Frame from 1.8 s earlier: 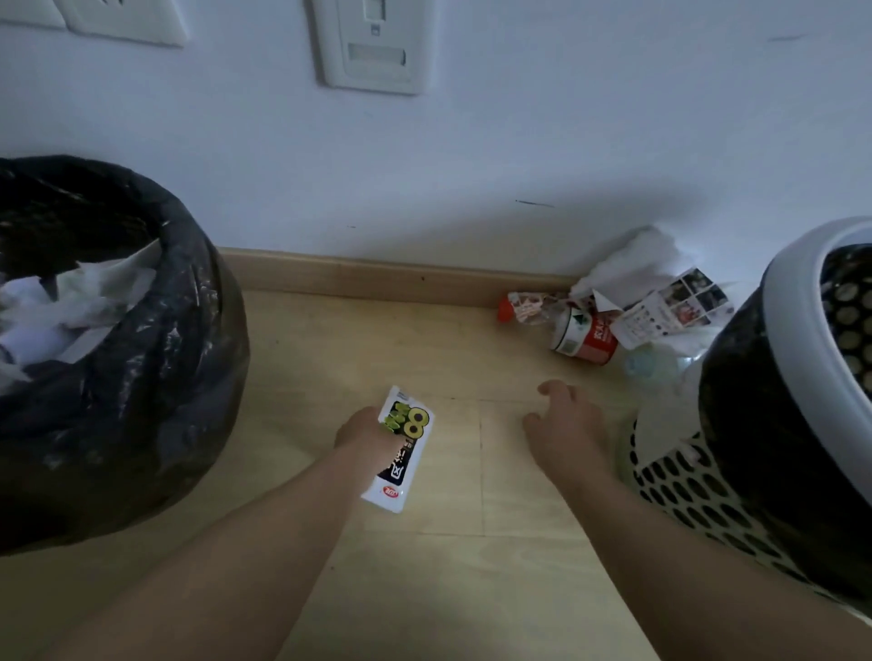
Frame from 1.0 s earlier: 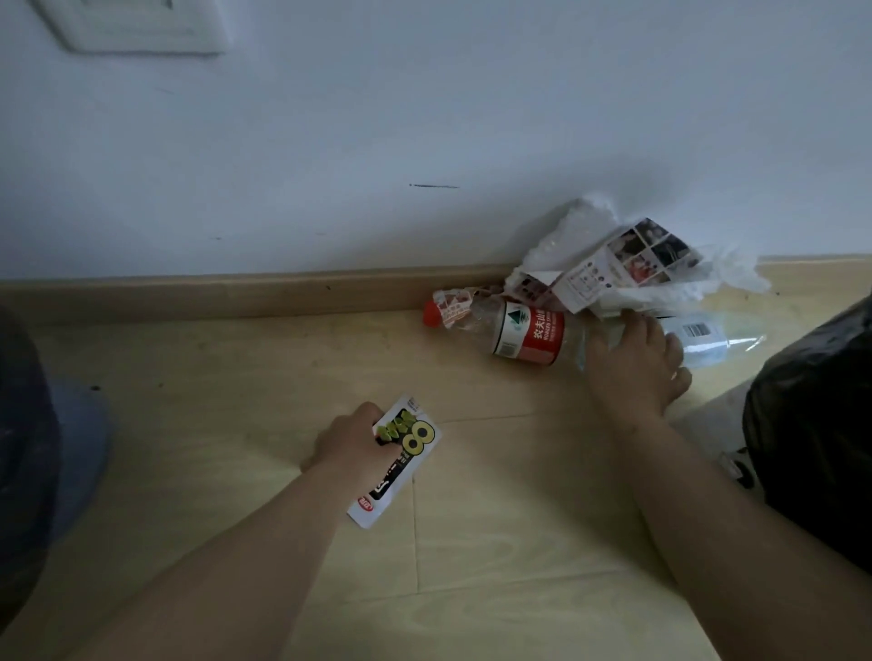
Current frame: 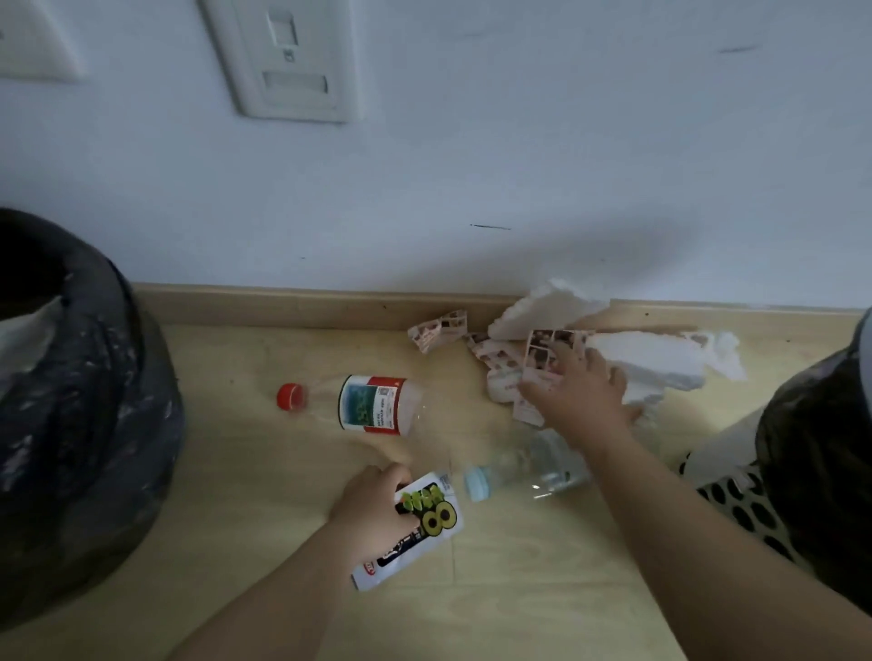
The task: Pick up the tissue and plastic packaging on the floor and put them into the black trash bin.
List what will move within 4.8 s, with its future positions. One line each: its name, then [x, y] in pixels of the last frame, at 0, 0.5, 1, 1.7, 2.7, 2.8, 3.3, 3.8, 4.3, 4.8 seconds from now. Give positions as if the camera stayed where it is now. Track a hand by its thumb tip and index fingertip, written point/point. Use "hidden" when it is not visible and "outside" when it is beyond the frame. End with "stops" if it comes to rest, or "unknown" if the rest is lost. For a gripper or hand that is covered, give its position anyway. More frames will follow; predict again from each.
white and black seaweed snack packet: [407, 530] [375, 549] [353, 517] [416, 488] [419, 486] [418, 486] [366, 460] [342, 371] [83, 151] [34, 245]
large triangular white foam piece: [647, 358] [578, 422] [578, 422] [590, 431] [506, 457] [481, 454] outside stops
jagged white foam piece: [638, 398] [510, 455] [406, 528] stops
small oblong white foam piece: [548, 311] [548, 311] [548, 311] [548, 311] [510, 357] [520, 363] [550, 393] stops
small white sachet: [722, 354] [722, 354] [722, 354] [722, 354] [564, 393] [542, 417] [606, 438] [368, 418] [45, 257] hidden
wrapper with photo grid: [548, 365] [474, 403] stops
left hand: [414, 509]/[411, 477] [372, 528]/[369, 526] [348, 497]/[350, 496] [414, 479]/[416, 469] [424, 455]/[425, 450] [420, 460]/[420, 458] [354, 443]/[359, 443] [316, 374]/[335, 379] [29, 241]/[30, 212] outside
right hand: [521, 380]/[549, 339] [437, 473]/[426, 451] [526, 490]/[521, 476] [627, 436]/[634, 411] [550, 397]/[556, 402] [539, 414]/[544, 425] [597, 434]/[598, 444] [397, 400]/[390, 387] [270, 354]/[272, 321] [271, 426]/[264, 391]

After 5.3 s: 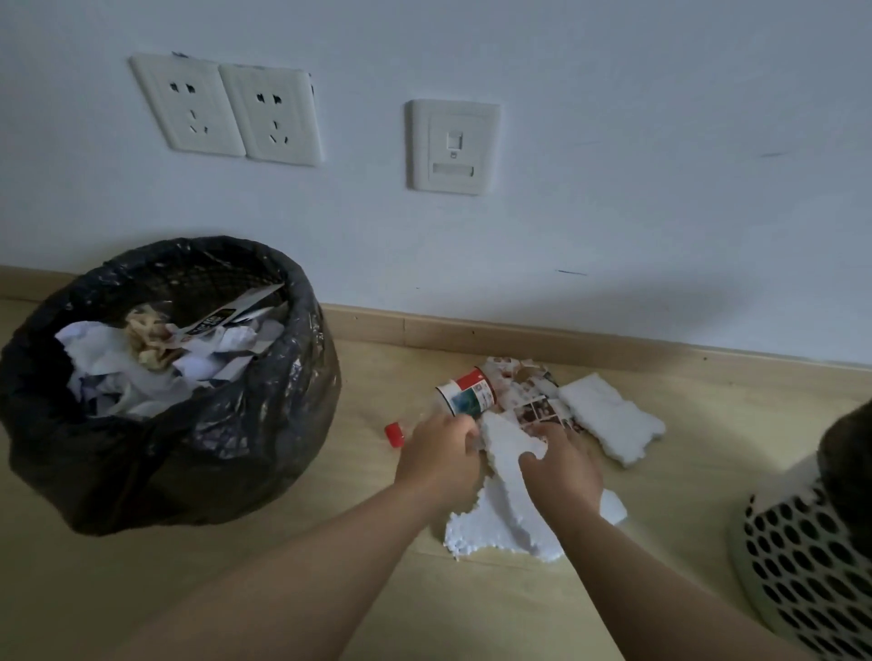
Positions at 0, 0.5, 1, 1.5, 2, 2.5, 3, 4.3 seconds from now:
large triangular white foam piece: [520, 470] [573, 489] [561, 375] [254, 248] [213, 302] [241, 308] [245, 318] [207, 327]
jagged white foam piece: [484, 525] [491, 530] [461, 436] [247, 359] [199, 392] [198, 392] [182, 396] [153, 391]
small oblong white foam piece: [612, 417] [612, 417] [612, 417] [612, 417] [612, 417] [612, 417] [612, 417] [607, 444]
left hand: [468, 439]/[472, 432] [519, 544]/[493, 486] [491, 394]/[484, 408] [257, 275]/[261, 285] [210, 305]/[213, 277] [272, 325]/[254, 269] [251, 359]/[244, 294] [485, 513]/[487, 484]
right hand: [529, 454]/[534, 421] [547, 515]/[583, 484] [552, 384]/[554, 394] [353, 278]/[359, 272] [321, 326]/[327, 314] [336, 343]/[342, 332] [342, 353]/[344, 345] [599, 483]/[615, 466]

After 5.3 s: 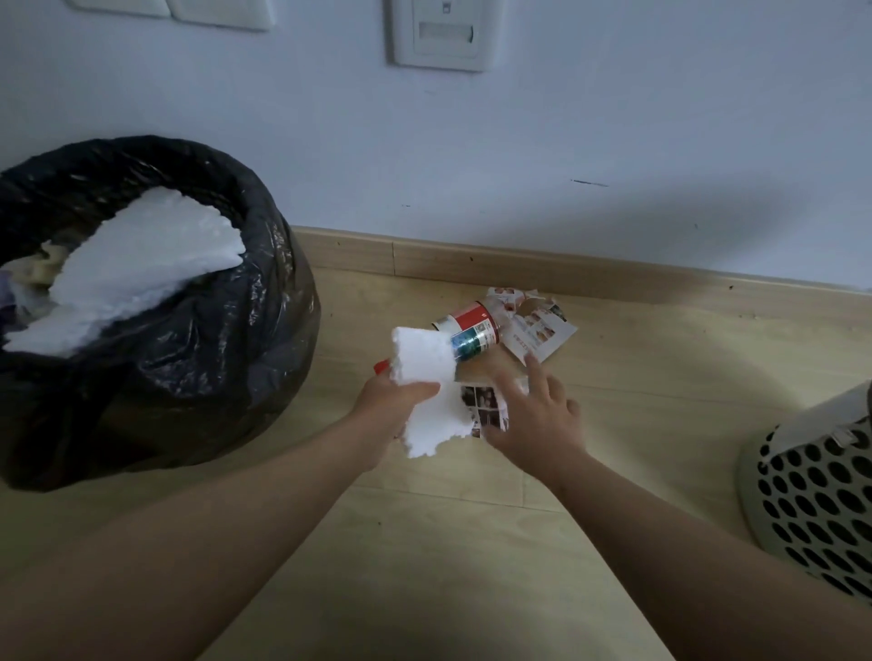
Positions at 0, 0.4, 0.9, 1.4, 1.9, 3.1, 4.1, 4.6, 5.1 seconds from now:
small oblong white foam piece: [431, 388] [440, 396] [449, 386] [448, 389] [442, 398] [411, 389] [420, 426] [225, 214] outside
wrapper with photo grid: [484, 408] [507, 428] hidden hidden hidden hidden hidden hidden hidden
white wrapper with food pictures: [538, 331] [538, 331] [547, 321] [551, 357] [554, 382] [578, 387] [497, 467] [375, 255] [126, 256]
small crumpled red and white wrapper: [505, 303] [505, 303] [505, 303] [505, 303] [505, 303] [459, 357] [488, 442] [348, 174] [59, 182]
left hand: [436, 382]/[430, 377] [443, 394]/[437, 398] [442, 382]/[433, 398] [443, 381]/[431, 400] [436, 391]/[428, 404] [409, 386]/[392, 405] [411, 410]/[394, 404] [265, 211]/[230, 167] [13, 262]/[30, 211]
right hand: [477, 422]/[488, 366] [544, 420]/[539, 422] [490, 372]/[503, 337] [548, 436]/[534, 396] [565, 369]/[579, 371] [469, 380]/[470, 368] [510, 462]/[509, 464] [339, 239]/[349, 224] [109, 254]/[117, 223]

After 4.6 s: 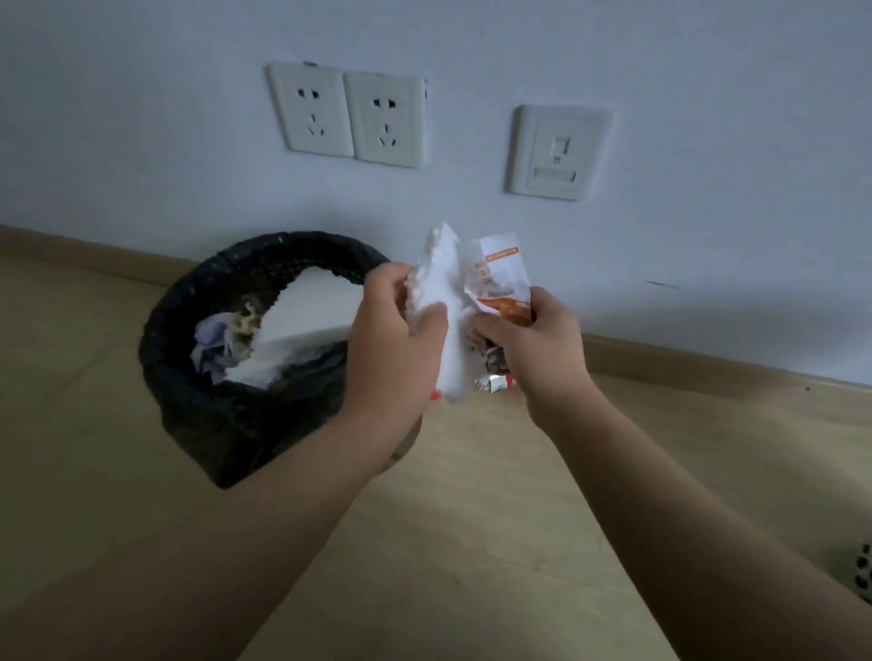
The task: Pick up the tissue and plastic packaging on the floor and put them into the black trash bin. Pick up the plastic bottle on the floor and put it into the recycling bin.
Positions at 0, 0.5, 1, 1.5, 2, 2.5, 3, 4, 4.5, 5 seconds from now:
red-capped plastic bottle: [490, 383] [490, 383] [490, 383] [490, 383] [490, 383] [490, 383] [490, 383] [512, 389] [543, 412] [586, 484]
blue-capped clear plastic bottle: hidden hidden hidden hidden outside outside outside [625, 529] [631, 490] [732, 556]
small oblong white foam piece: [440, 307] [198, 263] [179, 296] [193, 301] stops
white wrapper with food pictures: [490, 334] [294, 318] [311, 320] [357, 305] stops
small crumpled red and white wrapper: [499, 279] [304, 273] [298, 339] [317, 303] stops
left hand: [432, 299]/[419, 270] [250, 320]/[261, 286] [280, 345]/[277, 286] [446, 373]/[455, 358] [588, 634]/[606, 606] outside [565, 602]/[573, 592] [479, 428]/[472, 394] [524, 447]/[505, 418] [558, 492]/[541, 499]
right hand: [473, 321]/[485, 312] [306, 319]/[309, 296] [289, 341]/[309, 305] [484, 413]/[487, 364] outside/[625, 641] outside outside [612, 553]/[648, 512] [616, 513]/[650, 462] [685, 548]/[722, 533]

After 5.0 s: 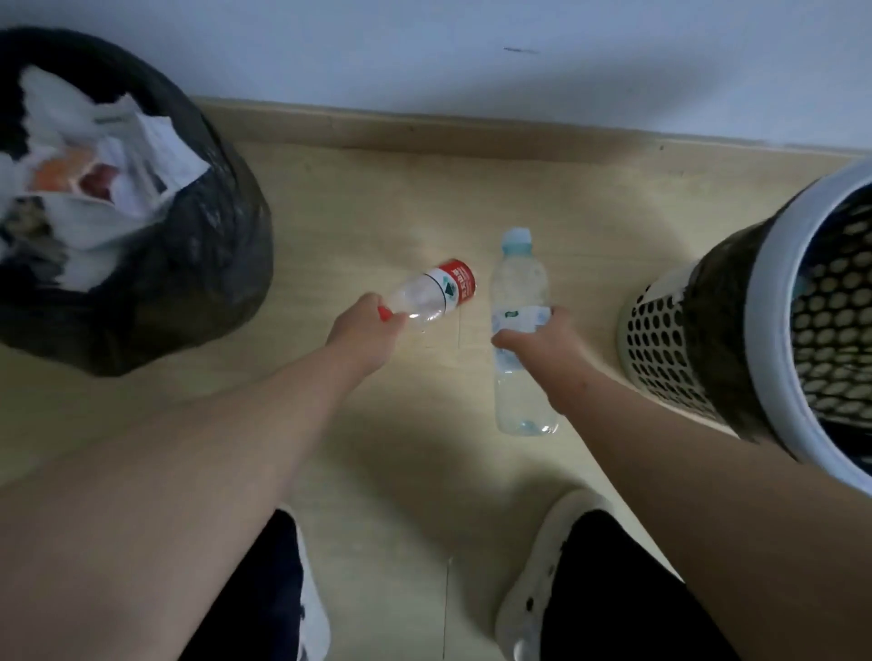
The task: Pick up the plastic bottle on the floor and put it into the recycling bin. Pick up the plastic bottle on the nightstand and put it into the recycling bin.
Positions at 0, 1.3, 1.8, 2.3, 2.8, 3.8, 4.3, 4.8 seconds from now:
red-capped plastic bottle: [431, 294] outside outside [809, 390] [763, 401] stops
blue-capped clear plastic bottle: [522, 334] outside outside outside outside [796, 347] stops
left hand: [403, 309]/[392, 315] outside outside outside outside/[859, 375] outside unknown
right hand: [491, 335]/[530, 312] outside outside outside outside outside outside unknown

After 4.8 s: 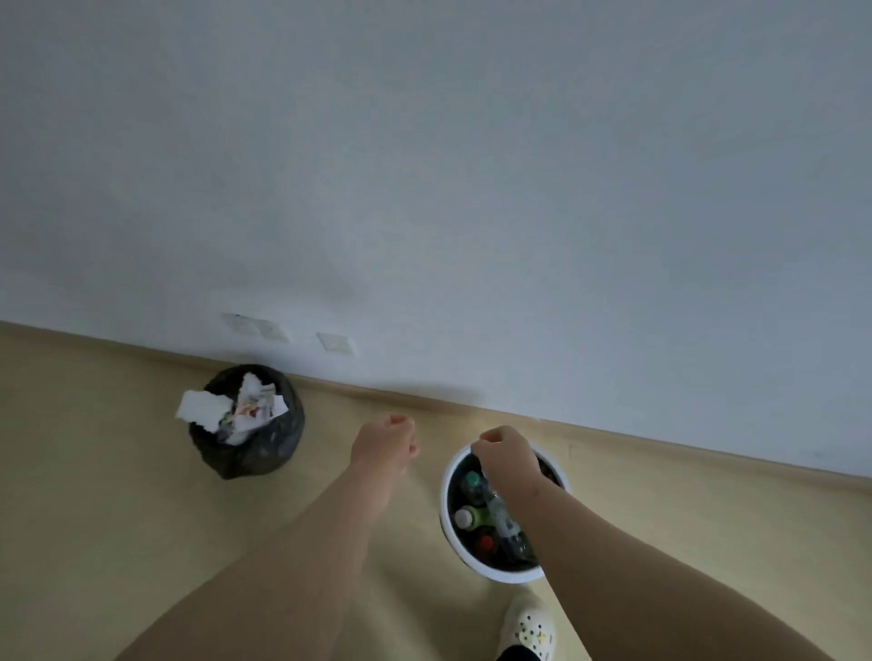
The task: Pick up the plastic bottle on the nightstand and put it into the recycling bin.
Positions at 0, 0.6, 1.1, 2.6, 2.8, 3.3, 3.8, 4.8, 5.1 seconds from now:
left hand: [408, 422]/[415, 425] outside unknown
right hand: [475, 441]/[478, 439] outside unknown

